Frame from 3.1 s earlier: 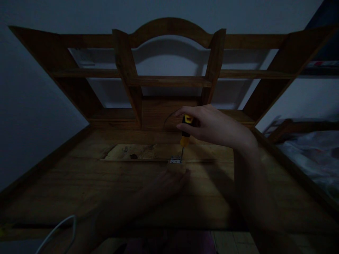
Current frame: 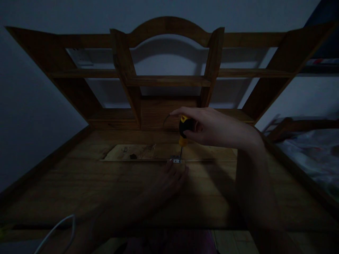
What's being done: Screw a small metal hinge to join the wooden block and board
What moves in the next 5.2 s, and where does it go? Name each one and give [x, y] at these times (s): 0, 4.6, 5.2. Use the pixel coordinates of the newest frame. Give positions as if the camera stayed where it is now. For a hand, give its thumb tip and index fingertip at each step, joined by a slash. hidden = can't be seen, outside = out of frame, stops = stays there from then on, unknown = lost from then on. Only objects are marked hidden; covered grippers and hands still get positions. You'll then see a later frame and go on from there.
right hand: [188, 133]/[171, 117] [175, 127]/[173, 123] [173, 126]/[176, 122]

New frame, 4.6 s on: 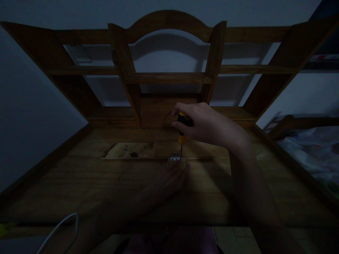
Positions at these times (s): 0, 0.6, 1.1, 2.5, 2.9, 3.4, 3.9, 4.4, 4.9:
right hand: [176, 125]/[174, 120] [174, 123]/[177, 119] [175, 122]/[177, 119] [177, 121]/[179, 118] [175, 121]/[177, 119] [181, 124]/[178, 121] [180, 122]/[177, 119] [180, 124]/[178, 120] [183, 121]/[180, 119]

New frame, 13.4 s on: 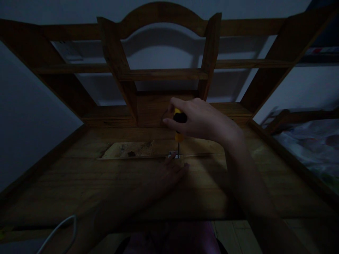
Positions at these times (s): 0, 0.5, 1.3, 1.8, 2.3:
right hand: [168, 120]/[170, 114] [171, 119]/[172, 116] [171, 116]/[172, 115] [173, 117]/[170, 118] [175, 116]/[173, 115]

